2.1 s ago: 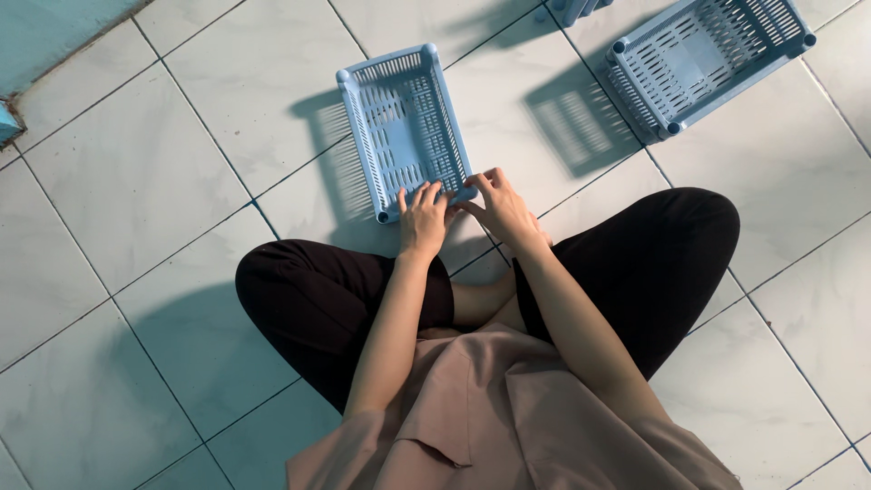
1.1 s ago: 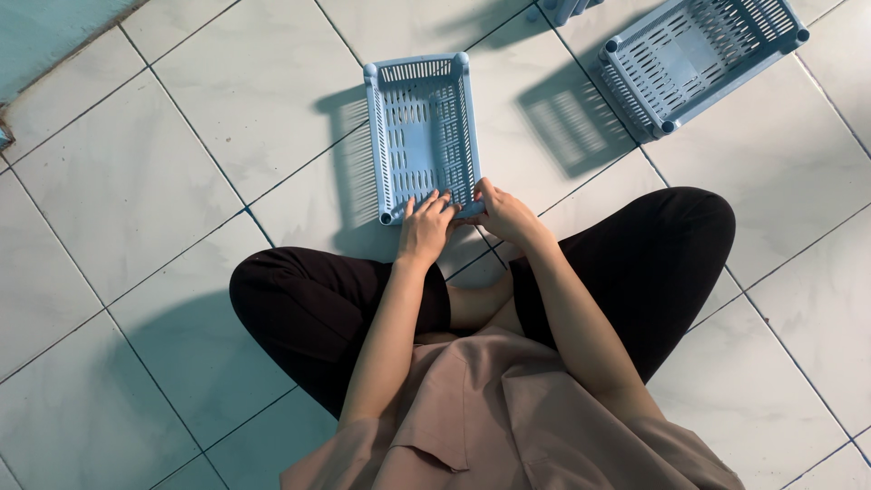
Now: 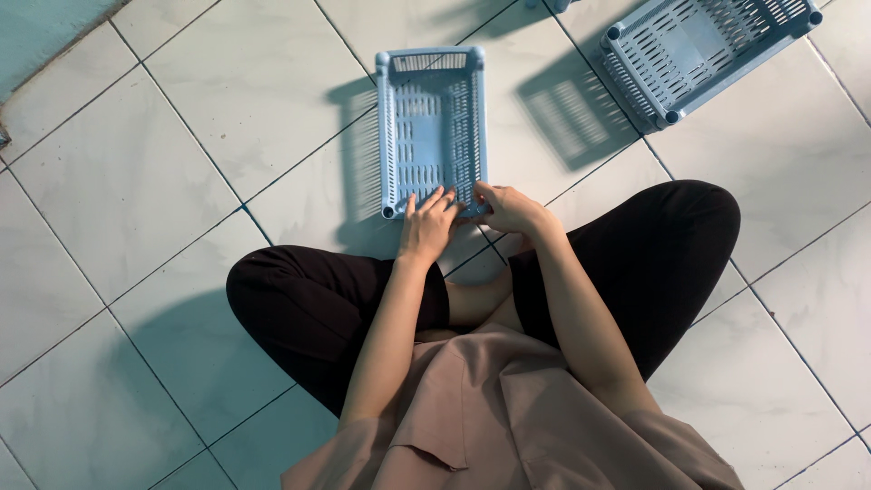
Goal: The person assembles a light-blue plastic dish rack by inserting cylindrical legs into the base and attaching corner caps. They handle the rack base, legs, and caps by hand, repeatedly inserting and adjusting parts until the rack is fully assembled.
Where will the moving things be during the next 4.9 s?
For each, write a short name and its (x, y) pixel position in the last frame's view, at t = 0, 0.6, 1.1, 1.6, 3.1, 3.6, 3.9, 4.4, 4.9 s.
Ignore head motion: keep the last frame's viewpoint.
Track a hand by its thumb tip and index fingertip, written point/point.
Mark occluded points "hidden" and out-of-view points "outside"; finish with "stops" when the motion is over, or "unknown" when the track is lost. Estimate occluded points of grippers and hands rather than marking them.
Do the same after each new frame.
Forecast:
light-blue slotted basket tray: (431, 133) (406, 131) (390, 126) (390, 126) (390, 126) (390, 126) (390, 126) (390, 126) (385, 119)
small light-blue corner cap: (485, 206) (484, 171) (514, 158) (513, 152) (536, 12) stops
left hand: (456, 215)/(462, 204) (461, 204)/(453, 185) (497, 238)/(496, 231) (494, 218)/(487, 220) (494, 213)/(487, 220) (493, 214)/(488, 221) (494, 213)/(488, 219) (495, 212)/(488, 220) (467, 176)/(441, 143)
right hand: (470, 219)/(481, 200) (476, 179)/(485, 165) (505, 167)/(515, 152) (510, 153)/(518, 146) (532, 24)/(542, 26) (530, 26)/(540, 26) (526, 30)/(543, 22) (514, 100)/(522, 95) (495, 177)/(509, 163)

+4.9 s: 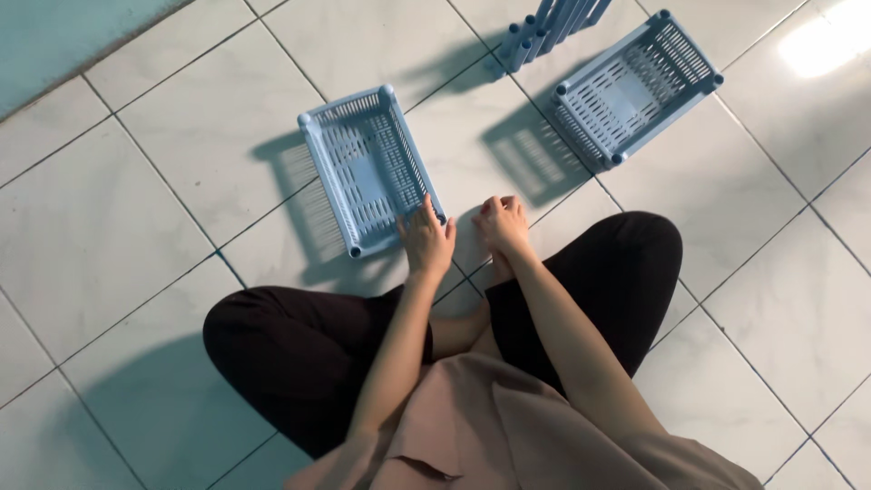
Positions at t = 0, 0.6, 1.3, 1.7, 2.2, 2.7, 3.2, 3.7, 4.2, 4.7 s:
light-blue slotted basket tray: (372, 171) (376, 190) (388, 195) (377, 194) (382, 196) (370, 196) (356, 196) stops
small light-blue corner cap: (386, 90) (386, 90) (386, 90) (456, 228) (458, 234) (461, 217) (476, 206) (478, 205) (480, 155) (484, 100)
left hand: (450, 222)/(425, 193) (358, 261)/(369, 264) (392, 247)/(391, 235) (412, 250)/(408, 222) (404, 244)/(407, 232) (400, 241)/(399, 230) (432, 258)/(437, 247) (470, 258)/(464, 263) stops
right hand: (472, 222)/(485, 209) (475, 227)/(481, 217) (467, 225)/(487, 192) (440, 240)/(447, 218) (443, 251)/(456, 234) (451, 229)/(459, 215) (471, 214)/(477, 196) (472, 212)/(485, 196) (477, 159)/(485, 153) (474, 99)/(486, 104)

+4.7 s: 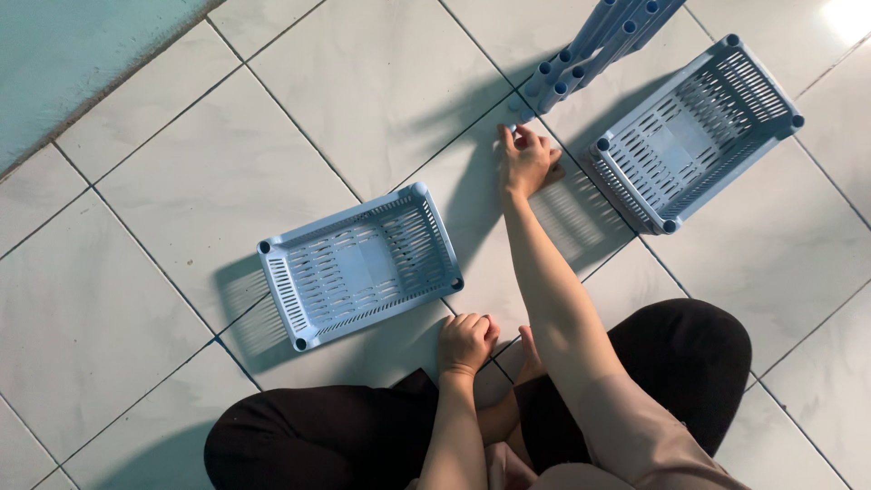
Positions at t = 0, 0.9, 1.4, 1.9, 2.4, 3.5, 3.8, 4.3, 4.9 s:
light-blue slotted basket tray: (361, 267) (361, 267) (361, 267) (361, 267) (361, 267) (357, 280) (356, 277) (385, 254) (382, 263)
small light-blue corner cap: (512, 131) (507, 133) (506, 130) (506, 128) (505, 127) (501, 113) stops
small light-blue corner cap: (419, 189) (419, 189) (419, 189) (419, 189) (419, 189) (419, 189) (419, 189) (419, 189) (458, 313)
left hand: (490, 318)/(485, 332) (489, 320)/(483, 333) (489, 319)/(483, 335) (489, 320)/(484, 335) (489, 320)/(484, 335) (440, 314)/(437, 300) (411, 336)/(400, 339) (406, 324)/(396, 307) (434, 325)/(440, 304)
right hand: (499, 129)/(513, 132) (505, 138)/(512, 132) (501, 138)/(510, 130) (499, 138)/(509, 127) (499, 138)/(510, 126) (499, 272)/(502, 248) (489, 305)/(491, 283) (464, 333)/(465, 294) (452, 341)/(450, 320)

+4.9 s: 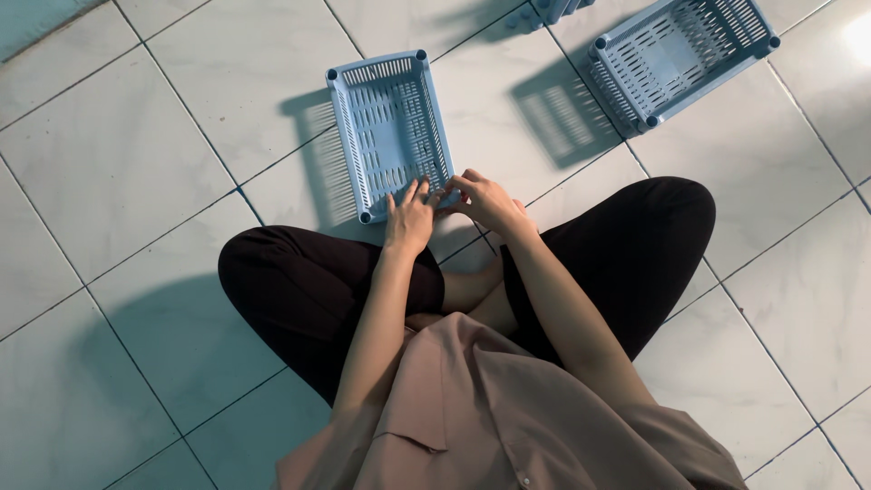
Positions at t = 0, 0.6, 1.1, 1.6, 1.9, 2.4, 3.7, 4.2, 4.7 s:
light-blue slotted basket tray: (392, 137) (400, 138) (411, 140) (395, 136) (375, 132) stops
small light-blue corner cap: (455, 197) (458, 203) (463, 209) (472, 188) (491, 168) (503, 160) (509, 42) (513, 32) (515, 40)
left hand: (432, 206)/(440, 191) (445, 213)/(449, 198) (446, 217)/(452, 210) (443, 207)/(444, 198) (430, 200)/(420, 183) (485, 227)/(490, 222) (484, 214)/(482, 206) stops
right hand: (448, 210)/(448, 191) (450, 215)/(455, 194) (458, 230)/(465, 206) (463, 203)/(467, 181) (475, 175)/(483, 162) (501, 156)/(502, 147) (505, 43)/(517, 33) (508, 38)/(529, 26) (509, 39)/(534, 30)

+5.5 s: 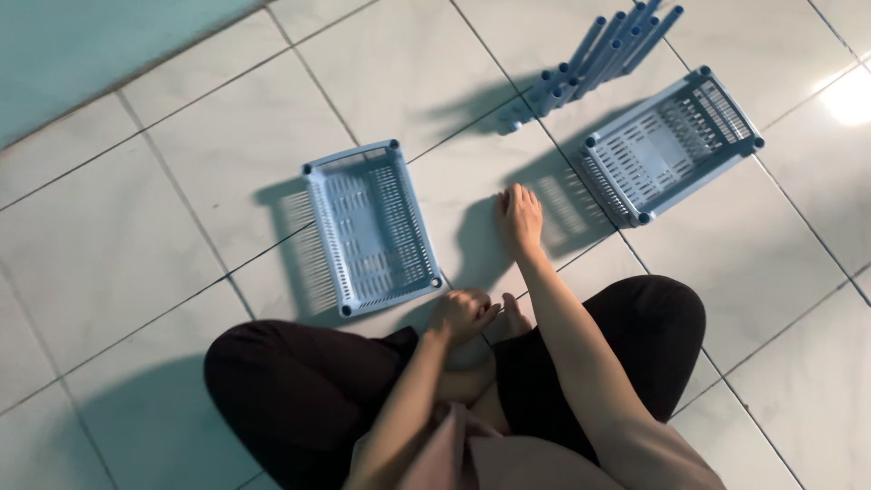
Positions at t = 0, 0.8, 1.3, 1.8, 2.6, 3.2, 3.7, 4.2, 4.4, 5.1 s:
light-blue slotted basket tray: (372, 227) (374, 223) (392, 207) (645, 80) (685, 127) (685, 126) (677, 132) (673, 130) (681, 127) (680, 133)
left hand: (497, 308)/(482, 311) (363, 277)/(322, 267) (358, 270)/(350, 268) (417, 285)/(414, 287) (419, 280)/(414, 292) (419, 279)/(412, 290) (419, 278)/(413, 289) (471, 268)/(467, 264) (552, 214)/(547, 199) (580, 128)/(571, 132)
right hand: (501, 195)/(509, 197) (448, 269)/(453, 260) (454, 269)/(454, 260) (682, 167)/(682, 161) (674, 182)/(681, 173) (668, 180)/(684, 176) (665, 183)/(670, 181) (656, 185)/(665, 186) (662, 187)/(673, 181) (674, 186)/(673, 190)

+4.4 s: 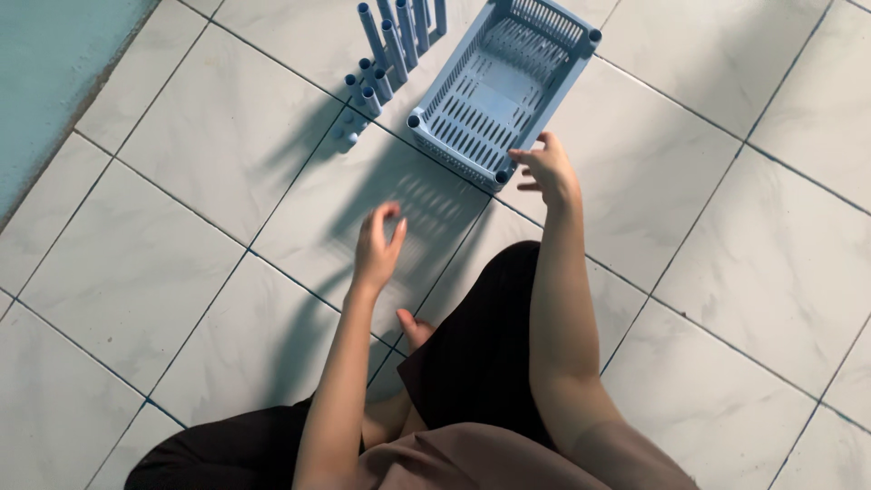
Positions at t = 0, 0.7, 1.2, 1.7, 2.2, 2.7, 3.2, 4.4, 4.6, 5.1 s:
light-blue slotted basket tray: (504, 87) (510, 90) (511, 91) (510, 93) (505, 96) (504, 100) (508, 124) (491, 138) (472, 143) (443, 220)
stack of light-blue basket trays: (460, 166) hidden hidden hidden hidden hidden hidden (519, 159) (506, 172) (463, 265)
left hand: (402, 226)/(395, 211) (410, 126)/(413, 129) (411, 125)/(415, 127) (415, 127)/(416, 126) (414, 132)/(413, 129) (411, 140)/(413, 131) (460, 121)/(444, 86) (428, 204)/(417, 176) (366, 329)/(352, 306) (339, 402)/(300, 378)
right hand: (511, 153)/(528, 140) (521, 148)/(528, 150) (522, 145)/(526, 148) (521, 149)/(525, 152) (520, 154)/(544, 138) (517, 165)/(549, 138) (530, 147)/(568, 134) (518, 141)/(559, 143) (503, 145)/(544, 147) (456, 219)/(523, 203)

